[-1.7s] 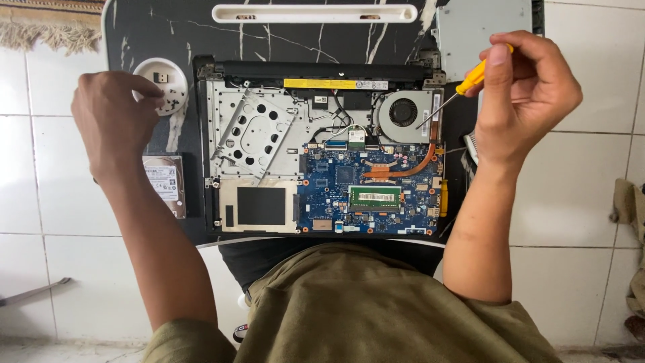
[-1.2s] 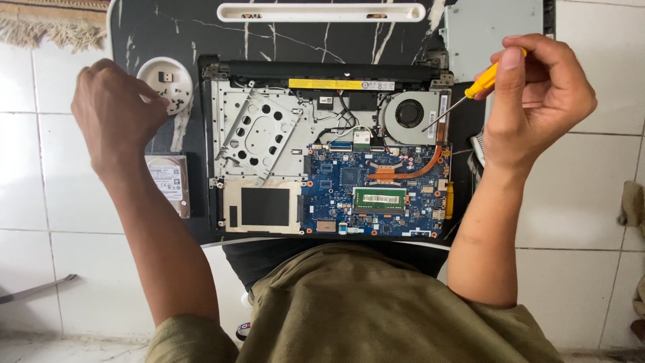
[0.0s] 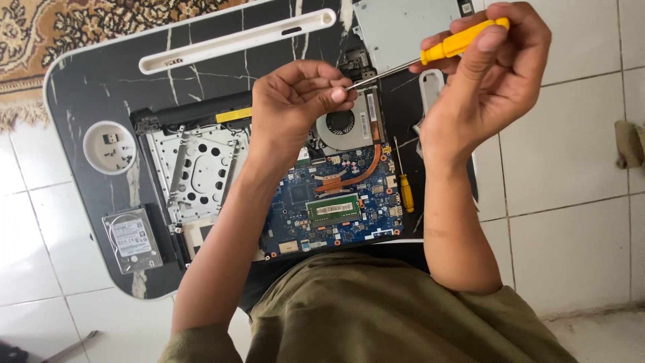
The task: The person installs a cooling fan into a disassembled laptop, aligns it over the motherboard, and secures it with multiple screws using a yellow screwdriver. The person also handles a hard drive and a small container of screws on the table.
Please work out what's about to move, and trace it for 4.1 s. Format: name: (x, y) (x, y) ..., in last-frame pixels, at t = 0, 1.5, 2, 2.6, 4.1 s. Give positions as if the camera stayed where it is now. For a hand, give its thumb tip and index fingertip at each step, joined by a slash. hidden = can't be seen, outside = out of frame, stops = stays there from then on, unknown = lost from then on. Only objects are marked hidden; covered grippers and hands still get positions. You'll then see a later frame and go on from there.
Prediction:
yellow-handled screwdriver: (435, 53) (372, 79) (369, 78) (362, 80) (389, 72)
left hand: (346, 94)/(340, 77) (351, 95)/(353, 93) (336, 98)/(352, 91) (338, 98)/(350, 91) (348, 106)/(344, 105)
right hand: (495, 33)/(491, 14) (375, 78)/(372, 60) (377, 80)/(368, 58) (363, 77)/(362, 62) (396, 69)/(399, 45)

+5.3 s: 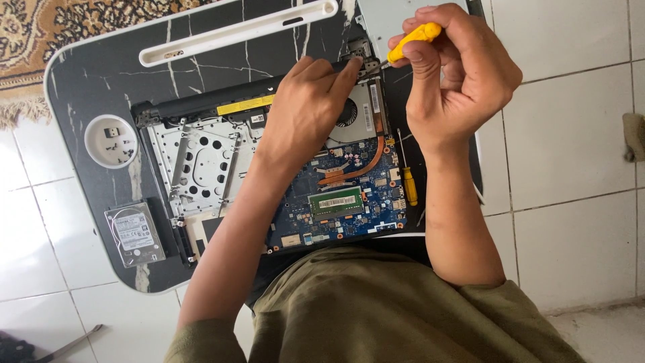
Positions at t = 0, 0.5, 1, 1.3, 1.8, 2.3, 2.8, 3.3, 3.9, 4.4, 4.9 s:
yellow-handled screwdriver: (400, 51) (399, 52) (400, 53) (399, 52) (399, 52) (385, 53) (379, 58) (376, 60) (372, 63) (355, 58) (369, 39)
left hand: (333, 78)/(354, 58) (326, 78)/(349, 64) (328, 78)/(354, 62) (328, 78)/(347, 80) (317, 82)/(352, 61) (342, 89)/(351, 76) (344, 90)/(350, 81) (343, 92)/(350, 82) (341, 94)/(351, 74) (357, 94)/(346, 57) (355, 73)/(359, 55)
right hand: (414, 45)/(417, 20) (412, 44)/(415, 21) (415, 44)/(417, 21) (413, 45)/(416, 21) (410, 47)/(412, 23) (392, 50)/(391, 32) (386, 55)/(389, 35) (384, 58)/(383, 39) (372, 63)/(379, 42) (354, 55)/(344, 35) (323, 47)/(362, 33)

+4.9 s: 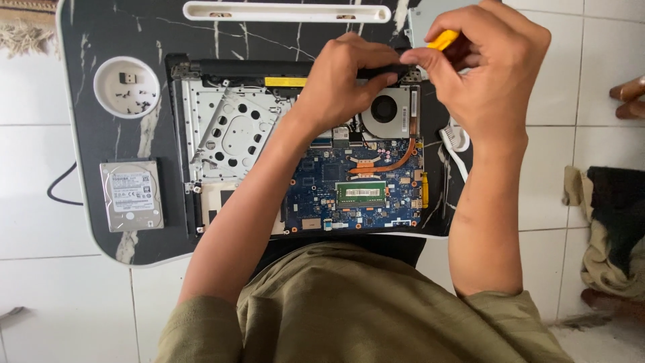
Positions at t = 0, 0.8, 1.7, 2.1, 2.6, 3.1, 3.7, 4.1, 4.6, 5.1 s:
yellow-handled screwdriver: (436, 45) (443, 55) (434, 53) (435, 49) (436, 60) (435, 59) (431, 56) (435, 53) (437, 50) (430, 57)
left hand: (395, 76)/(402, 61) (414, 79)/(415, 74) (409, 76)/(413, 69) stops
right hand: (392, 43)/(431, 39) (407, 42)/(461, 54) (450, 31)/(438, 34) (427, 31)/(447, 21) (410, 31)/(460, 47) (429, 26)/(460, 44) (436, 24)/(444, 29) (447, 46)/(443, 21) (434, 39)/(451, 23) (426, 24)/(456, 39)

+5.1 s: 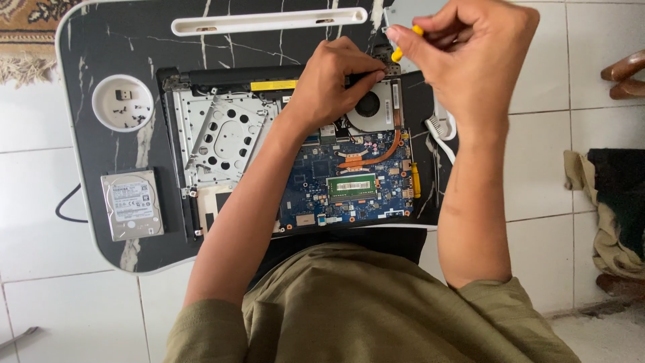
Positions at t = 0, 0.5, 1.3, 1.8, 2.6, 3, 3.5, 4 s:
right hand: (392, 22)/(421, 33) (409, 20)/(423, 29) (401, 31)/(426, 34) (402, 32)/(416, 24) (402, 41)/(398, 25) (405, 18)/(429, 46) (401, 41)/(413, 27) (405, 35)/(407, 14)

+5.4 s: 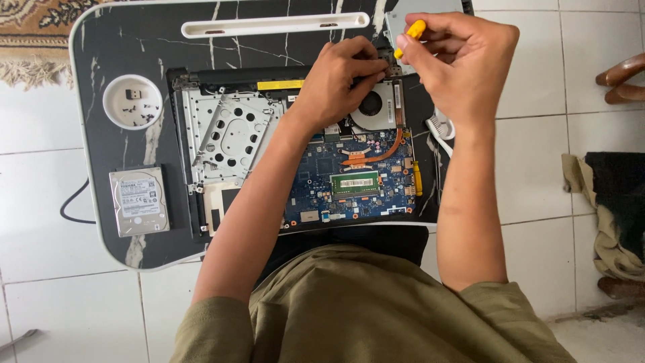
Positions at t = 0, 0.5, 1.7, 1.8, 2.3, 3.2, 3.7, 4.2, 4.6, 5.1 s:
yellow-handled screwdriver: (405, 44) (416, 46) (431, 103) (413, 113) (434, 107) (424, 119) (423, 123) (419, 124) stops
left hand: (382, 73)/(388, 70) (364, 93)/(364, 63) (345, 122)/(350, 113) (350, 116)/(353, 112) (350, 124)/(349, 122) (330, 119)/(337, 129) (345, 130)/(348, 133) (353, 135)/(350, 135) (351, 136)/(346, 139) (347, 136)/(345, 140)
right hand: (398, 34)/(404, 22) (405, 39)/(407, 36) (412, 102)/(406, 98) (390, 108)/(387, 104) (409, 98)/(404, 103) (394, 112)/(398, 107) (393, 117)/(398, 109) (382, 126)/(398, 103) stops

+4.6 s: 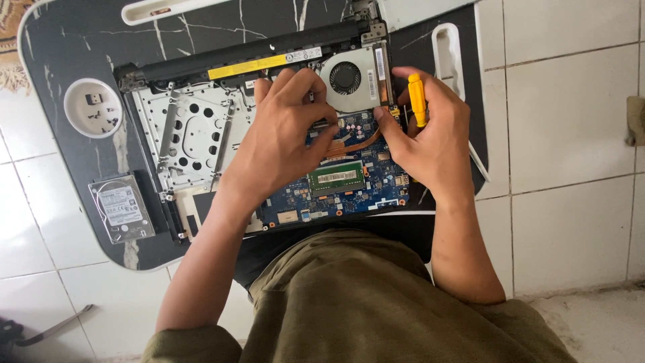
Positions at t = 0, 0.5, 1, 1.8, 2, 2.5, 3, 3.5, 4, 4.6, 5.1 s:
yellow-handled screwdriver: (418, 106) (417, 108) (417, 110) (417, 114) (416, 114) (415, 116) (415, 115) (414, 114) (411, 110) (407, 113) (406, 114)

